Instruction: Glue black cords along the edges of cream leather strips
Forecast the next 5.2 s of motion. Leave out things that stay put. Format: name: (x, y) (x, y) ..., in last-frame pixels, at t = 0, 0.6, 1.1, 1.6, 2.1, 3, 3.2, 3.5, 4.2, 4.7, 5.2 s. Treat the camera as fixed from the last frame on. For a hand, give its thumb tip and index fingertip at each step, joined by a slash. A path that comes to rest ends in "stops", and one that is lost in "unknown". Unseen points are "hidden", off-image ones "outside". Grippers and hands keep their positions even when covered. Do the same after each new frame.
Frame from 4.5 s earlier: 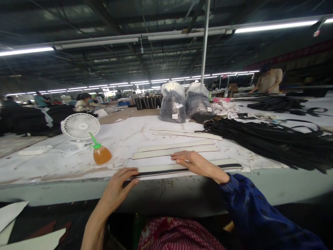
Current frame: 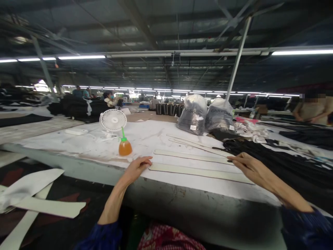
black cord: hidden (153, 165) (183, 174) (183, 174) (170, 172) (172, 172) (172, 171) (172, 170) (174, 171) (179, 170) (178, 172)
left hand: (148, 164)/(152, 159) (148, 166)/(153, 158) (148, 167)/(153, 158) (148, 166)/(152, 159) (148, 167)/(153, 166) (149, 166)/(152, 165) (143, 159)/(145, 157) (149, 164)/(155, 163) (149, 171)/(160, 167) (149, 173)/(164, 169) (149, 172)/(163, 169)
right hand: (231, 160)/(226, 160) (155, 164)/(153, 165) (154, 166)/(151, 168) (154, 166)/(151, 167) (158, 166)/(155, 163) (167, 168)/(161, 169) (167, 169)/(161, 170) (167, 168)/(161, 169) (168, 168)/(162, 169) (185, 168)/(178, 169) (186, 170)/(178, 170)

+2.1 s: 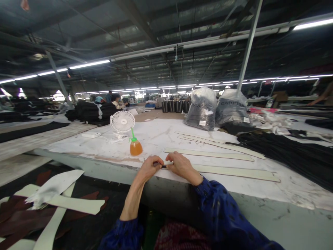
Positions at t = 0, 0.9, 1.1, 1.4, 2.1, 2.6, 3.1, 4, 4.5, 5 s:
black cord: (182, 170) (184, 170) (184, 169) (185, 169) (186, 170) (192, 168) (191, 170) (207, 171) (212, 171) (212, 172)
left hand: (160, 166)/(164, 165) (160, 165)/(164, 164) (154, 158)/(156, 156) (161, 163)/(166, 162) (161, 170)/(171, 165) (161, 172)/(176, 167) (161, 171)/(175, 168) (183, 170)/(195, 169) stops
right hand: (169, 165)/(166, 162) (179, 167)/(173, 168) (179, 167)/(173, 168) (179, 167)/(173, 168) (180, 166)/(173, 167) (199, 166)/(190, 167) (199, 168)/(191, 168) (217, 170)/(208, 169) (225, 169)/(214, 169) (225, 172)/(214, 172)

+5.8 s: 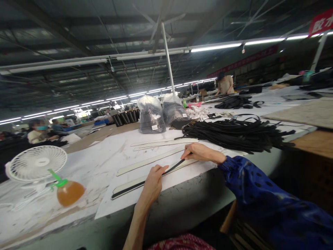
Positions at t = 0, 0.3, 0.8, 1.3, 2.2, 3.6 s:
cream leather strip: (168, 172) (168, 172) (168, 172) (168, 172) (168, 172) (159, 178)
black cord: (169, 172) (172, 170) (171, 171) (163, 175) (162, 175) (161, 179)
left hand: (160, 174)/(169, 167) (159, 176)/(172, 171) (162, 173)/(173, 169) (177, 167)/(187, 160) (178, 168)/(190, 163) (130, 196)/(133, 185)
right hand: (186, 159)/(181, 160) (189, 160)/(185, 161) (191, 161)/(186, 164) (201, 153)/(196, 154) (202, 153)/(204, 153) (194, 162)/(190, 164)

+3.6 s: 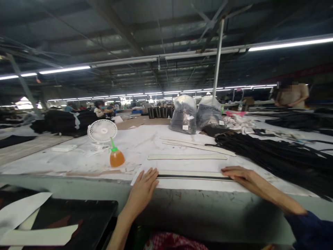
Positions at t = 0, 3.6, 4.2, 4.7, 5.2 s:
black cord: hidden (217, 213) (202, 212) (148, 184) (147, 175)
left hand: (157, 180)/(160, 172) (197, 220)/(202, 220) (186, 210)/(188, 213) (149, 182)/(150, 181) (141, 182)/(146, 179)
right hand: (229, 175)/(222, 175) (246, 219)/(222, 207) (225, 226)/(211, 210) (156, 184)/(151, 184) (151, 173)/(147, 174)

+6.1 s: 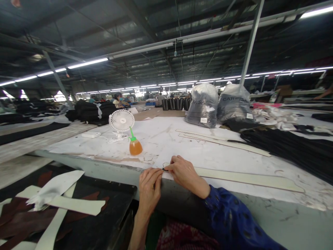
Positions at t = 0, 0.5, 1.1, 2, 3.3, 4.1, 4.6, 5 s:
black cord: (165, 169) (165, 169) (167, 168) (166, 168) (168, 171) (191, 171) stops
left hand: (160, 176)/(164, 173) (159, 175)/(161, 170) (161, 170)/(160, 161) (161, 171)/(159, 161) (161, 170)/(163, 161) (161, 175)/(173, 169) (161, 175)/(173, 170) (157, 171)/(164, 164)
right hand: (170, 168)/(165, 172) (170, 168)/(166, 172) (171, 168)/(167, 171) (171, 169)/(165, 170) (172, 168)/(168, 171) (206, 170)/(195, 170) (207, 172)/(195, 173) (207, 173)/(195, 175)

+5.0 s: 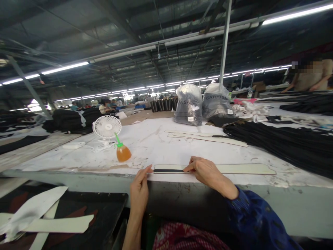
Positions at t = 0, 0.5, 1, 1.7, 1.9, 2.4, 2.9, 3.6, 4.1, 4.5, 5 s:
black cord: (180, 171) (181, 171) (206, 170) (207, 172) (209, 171) (211, 171) (209, 171) stops
left hand: (145, 175)/(152, 167) (170, 172)/(179, 167) (176, 174)/(189, 169) (181, 170)/(191, 168) (202, 168)/(213, 165) (204, 172)/(219, 171) (203, 172)/(218, 171) (230, 173)/(247, 169) (231, 174)/(249, 172) (233, 174)/(250, 174) (236, 180)/(254, 177)
right hand: (193, 170)/(183, 173) (193, 170)/(184, 174) (220, 167)/(210, 168) (221, 170)/(211, 171) (221, 170)/(209, 170) (255, 171)/(242, 170) (252, 172)/(240, 171) (277, 170)/(266, 168) (277, 172)/(266, 168) (277, 173)/(269, 168) (257, 169)/(253, 170)

